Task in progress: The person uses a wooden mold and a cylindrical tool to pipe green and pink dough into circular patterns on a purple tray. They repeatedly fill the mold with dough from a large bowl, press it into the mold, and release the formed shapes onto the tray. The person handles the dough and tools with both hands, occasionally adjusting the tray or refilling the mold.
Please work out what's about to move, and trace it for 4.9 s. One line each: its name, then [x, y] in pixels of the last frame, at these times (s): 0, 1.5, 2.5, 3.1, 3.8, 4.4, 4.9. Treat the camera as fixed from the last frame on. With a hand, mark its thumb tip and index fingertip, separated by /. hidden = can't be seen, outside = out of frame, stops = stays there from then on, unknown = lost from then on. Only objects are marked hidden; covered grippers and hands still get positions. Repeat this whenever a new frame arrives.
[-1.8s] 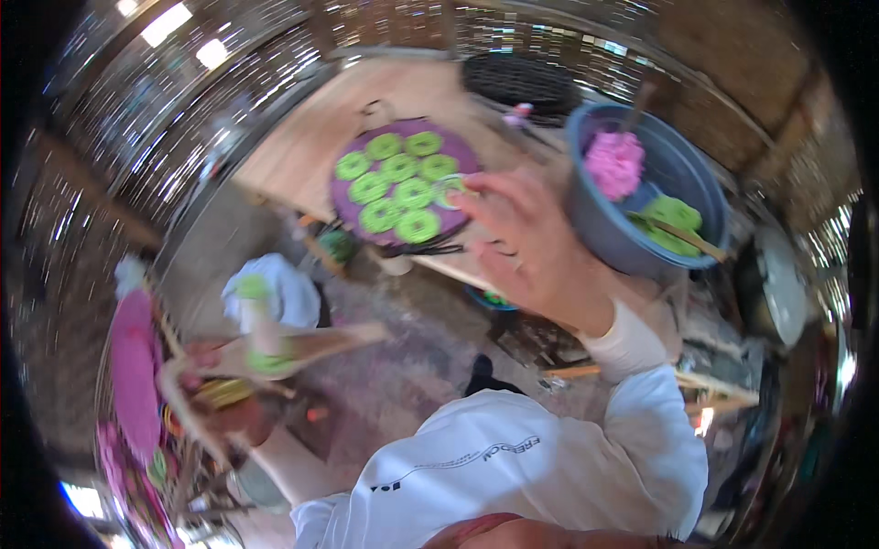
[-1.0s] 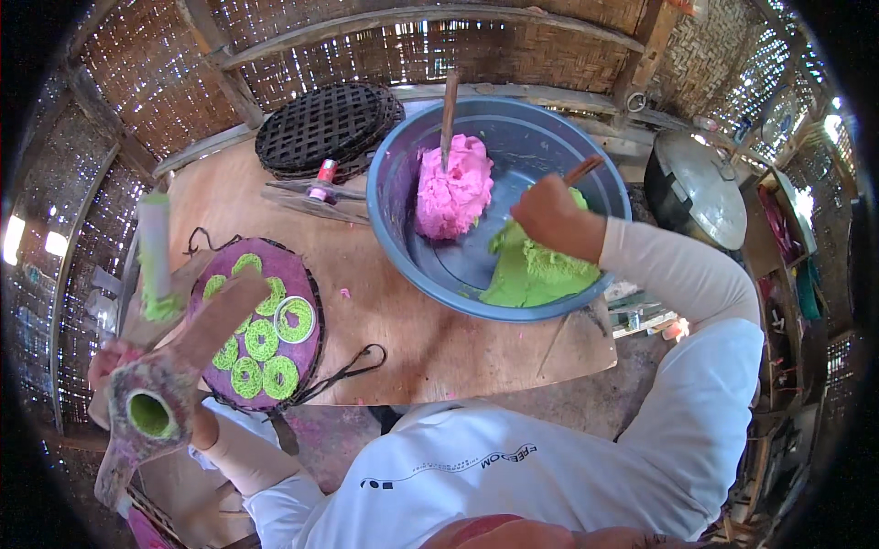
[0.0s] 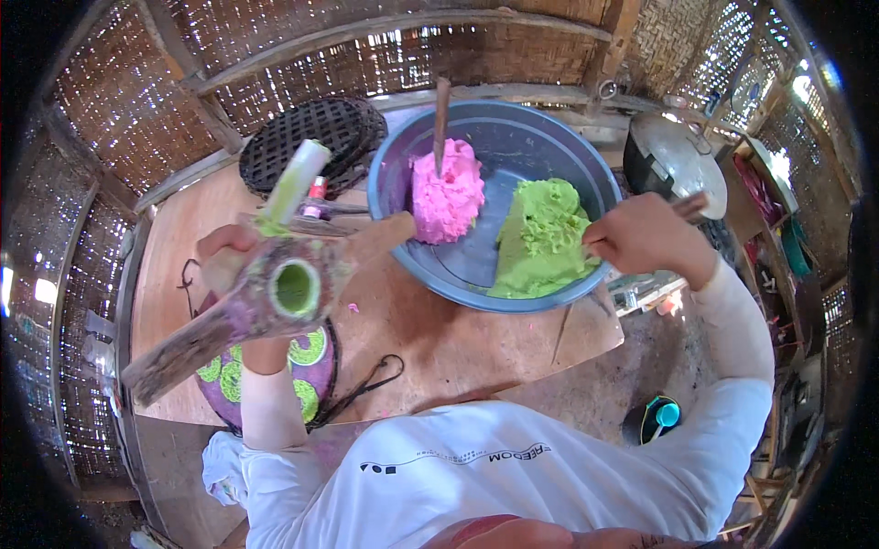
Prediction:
wooden mold with brass tube: [291, 288] [227, 266] [144, 322] [229, 341] [256, 334] [231, 328] [250, 329]
light wooden plunger with green-stained cylinder: [272, 226] [215, 214] [239, 366] [294, 309] [258, 320] [237, 308] [257, 313]
light wooden spatula with green dough: [639, 226] [362, 273] [543, 272] stops
left hand: [295, 248]/[252, 240] [282, 234]/[230, 229] [177, 337]/[179, 289] [279, 340]/[255, 314] [312, 354]/[298, 312] [180, 263]/[193, 248] [202, 273]/[212, 272]
right hand: [604, 250]/[597, 247] [420, 322]/[399, 285] [361, 271]/[311, 297] [325, 312]/[334, 245] [302, 364]/[308, 316] [314, 285]/[333, 324] [315, 308]/[355, 334]

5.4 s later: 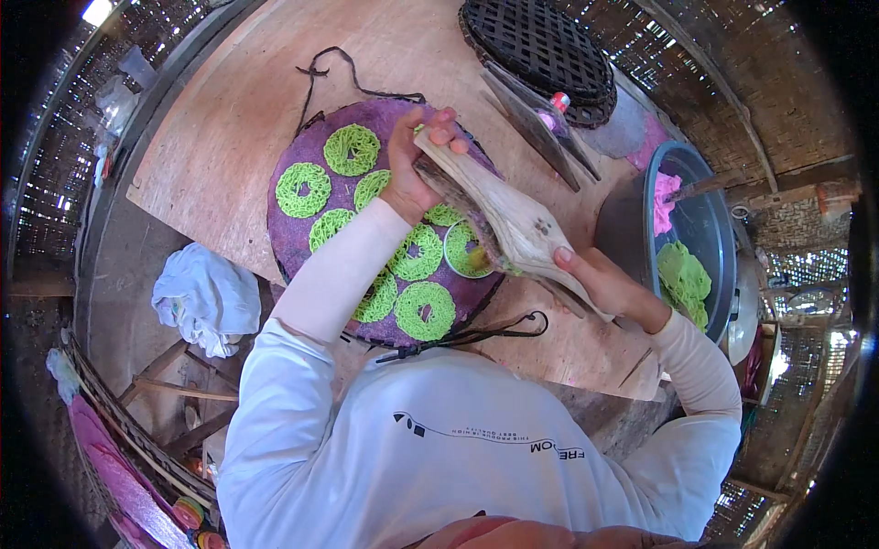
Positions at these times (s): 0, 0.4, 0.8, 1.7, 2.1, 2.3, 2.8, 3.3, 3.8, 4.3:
wooden mold with brass tube: [481, 231] [553, 217] [340, 161] [181, 191] [209, 145] [208, 138] [195, 151] stops
light wooden plunger with green-stained cylinder: [525, 226] [606, 216] [365, 79] [164, 164] [197, 125] stops
dark wooden mold with red nozzle: [556, 118] [556, 118] [556, 118] [556, 118] [556, 118] [554, 128] [438, 225] [410, 231] [429, 220] [482, 234]
dark wooden plunger with pink-stained cylinder: [536, 135] [536, 135] [536, 135] [536, 135] [531, 124] [548, 115] [478, 221] [418, 221] [445, 208] [509, 226]
white plastic ring: [471, 250] [471, 250] [471, 250] [548, 231] stops
left hand: [409, 107]/[441, 113] [510, 153]/[533, 119] [387, 177]/[377, 136] [194, 180]/[195, 182] [218, 145]/[219, 149] [225, 139]/[203, 128] [307, 65]/[375, 79] [314, 123]/[321, 160] [316, 87]/[329, 128] [422, 108]/[421, 137]
right hand: [557, 250]/[558, 295] [628, 256]/[588, 282] [492, 267]/[505, 205] [538, 207]/[581, 176] [539, 156]/[574, 129] [545, 177]/[563, 157] [527, 227]/[488, 257] [473, 220]/[469, 258] [498, 217]/[491, 245] [536, 230]/[533, 276]

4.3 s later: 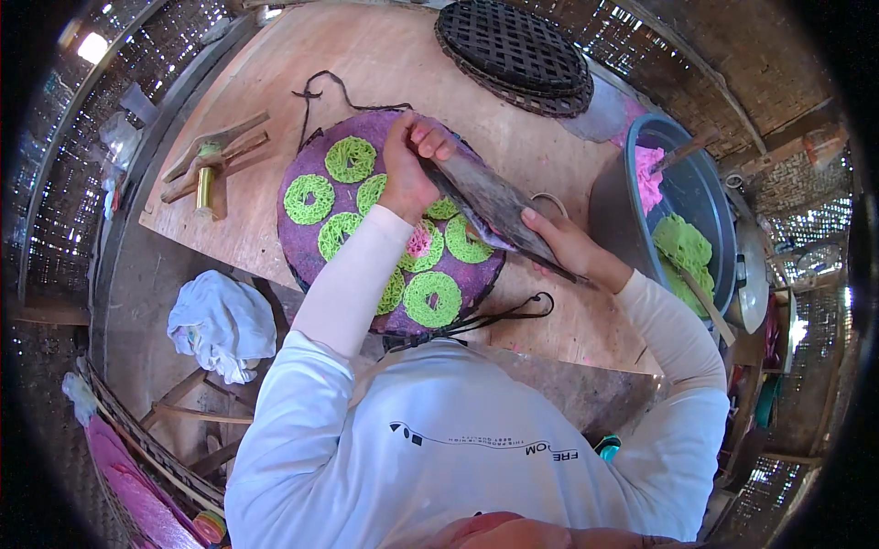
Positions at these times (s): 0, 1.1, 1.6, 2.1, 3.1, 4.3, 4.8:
dark wooden mold with red nozzle: [478, 222] [449, 179] [447, 173] [450, 159] [501, 214] [586, 108] [624, 147]
dark wooden plunger with pink-stained cylinder: [497, 203] [453, 160] [427, 139] [473, 112] [673, 289] [751, 113] [734, 130]
dark brown spatula with pink dough: [681, 151] [681, 151] [681, 151] [681, 151] [681, 151] [678, 153] [704, 216]
left hand: [408, 113]/[410, 139] [369, 78]/[374, 102] [368, 81]/[378, 102] [443, 155]/[445, 156] [521, 222]/[539, 190] [630, 118]/[610, 86] [629, 123]/[620, 103]
right hand: [526, 211]/[532, 257] [492, 163]/[511, 215] [489, 158]/[517, 204] [505, 159]/[509, 204] [584, 86]/[597, 80] [661, 148]/[665, 141] [677, 219]/[678, 218]

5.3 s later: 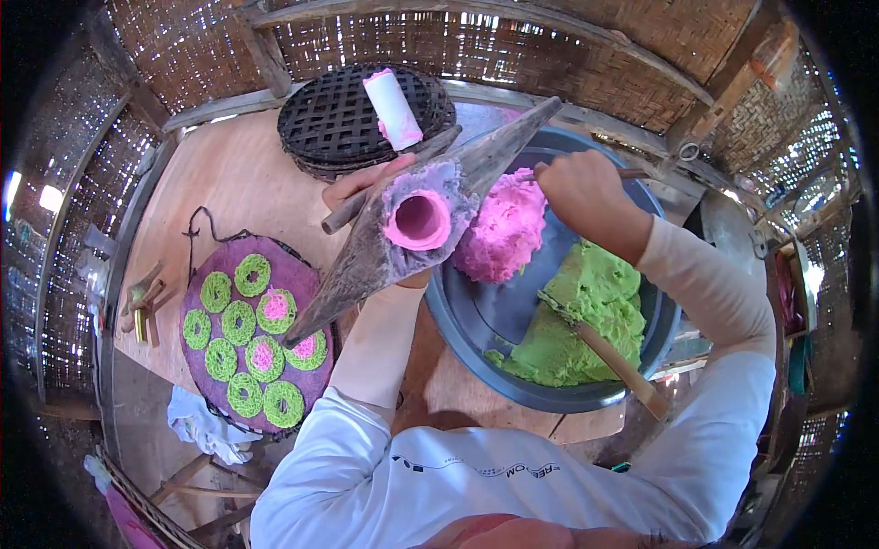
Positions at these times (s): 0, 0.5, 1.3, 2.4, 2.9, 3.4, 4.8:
dark wooden mold with red nozzle: [419, 220] [425, 211] [391, 229] [288, 179] [173, 180] [91, 305] [189, 369]
dark wooden plunger with pink-stained cylinder: [402, 135] [403, 135] [346, 134] [227, 158] [233, 219] [185, 356] [187, 329]
dark brown spatula with pink dough: [577, 174] [523, 217] [606, 321] [420, 304] [551, 254] [539, 273] [539, 273]
left hand: [425, 174]/[392, 158] [428, 174]/[402, 156] [411, 205]/[383, 193] [315, 168]/[286, 154] [207, 177]/[188, 158] [105, 328]/[104, 301] [124, 382]/[127, 322]
right hand: [554, 186]/[557, 189] [490, 247]/[490, 240] [583, 315]/[594, 293] [427, 318]/[440, 292] [553, 260]/[564, 262] [241, 316]/[220, 302] [203, 367]/[233, 381]

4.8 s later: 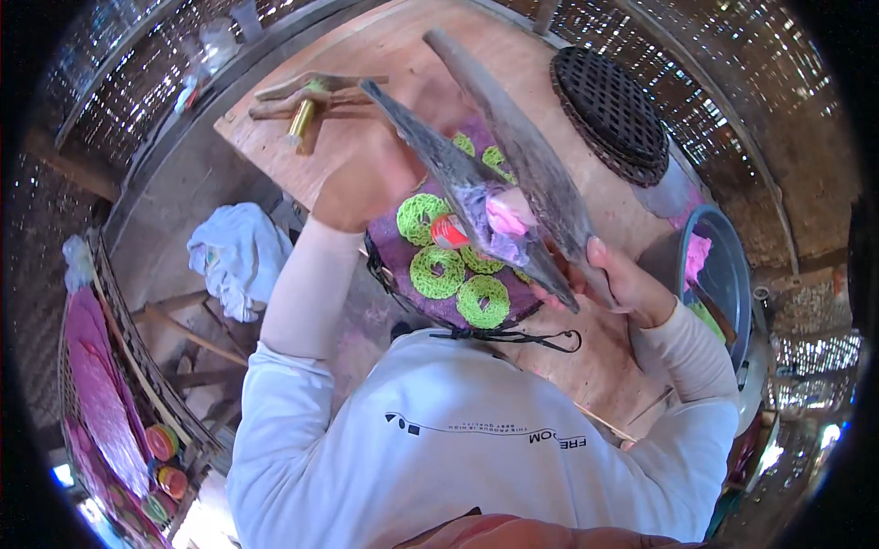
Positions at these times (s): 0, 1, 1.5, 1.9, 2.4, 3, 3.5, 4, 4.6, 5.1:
dark wooden mold with red nozzle: [478, 213] [440, 250] [439, 208] [435, 207] [482, 177] [476, 153] [459, 140] [498, 126] [513, 149] [420, 149]
dark wooden plunger with pink-stained cylinder: [538, 178] [461, 223] [447, 178] [443, 178] [493, 147] [490, 132] [470, 117] [508, 104] [526, 130] [432, 127]
left hand: [405, 163]/[465, 104] [332, 150]/[355, 164] [328, 114]/[348, 133] [329, 120]/[345, 139] [389, 76]/[398, 97] [400, 58]/[410, 82] [380, 53]/[392, 70] [417, 34]/[430, 51] [450, 65]/[459, 81] [339, 62]/[344, 83]
right hand: [586, 234]/[526, 257] [507, 236]/[506, 266] [496, 179]/[491, 222] [482, 176]/[490, 222] [530, 145]/[524, 195] [528, 147]/[532, 192] [501, 123]/[511, 168] [539, 113]/[549, 166] [556, 140]/[568, 183] [471, 133]/[491, 181]

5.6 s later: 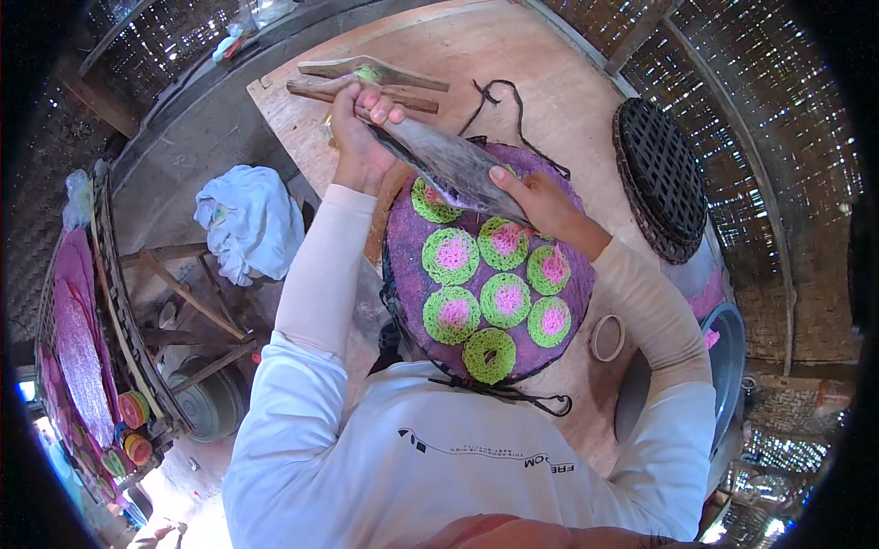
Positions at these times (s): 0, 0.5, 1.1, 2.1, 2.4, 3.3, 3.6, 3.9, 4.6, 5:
dark wooden mold with red nozzle: [439, 188] [429, 135] [414, 305] [695, 456] [710, 418] [679, 361] [683, 343] [685, 334] [725, 299] [728, 310]
dark wooden plunger with pink-stained cylinder: [457, 165] [459, 104] [434, 196] [757, 402] [758, 378] [724, 306] [719, 287] [719, 279] [743, 247] [749, 259]
light wooden spatula with green dough: hidden hidden hidden [683, 486] [688, 473] [749, 486] stops
dark brown spatula with pink dough: hidden hidden hidden [727, 457] [727, 457] [709, 407] [734, 437] [767, 506] [772, 495] [751, 480]
left hand: [352, 81]/[361, 103] [439, 173]/[437, 97] [355, 300]/[353, 262] [726, 424]/[745, 413] [732, 400]/[752, 378] [704, 339]/[707, 310] [716, 316]/[711, 286] [707, 317]/[704, 291] [730, 312]/[745, 276] [743, 304]/[737, 274]
right hand: [494, 169]/[512, 214] [508, 134]/[503, 184] [400, 166]/[403, 115] [685, 418]/[685, 407] [665, 453]/[672, 450] [680, 380]/[679, 380] [707, 406]/[707, 405] [729, 459]/[730, 448] [722, 452]/[734, 442] [700, 438]/[711, 426]

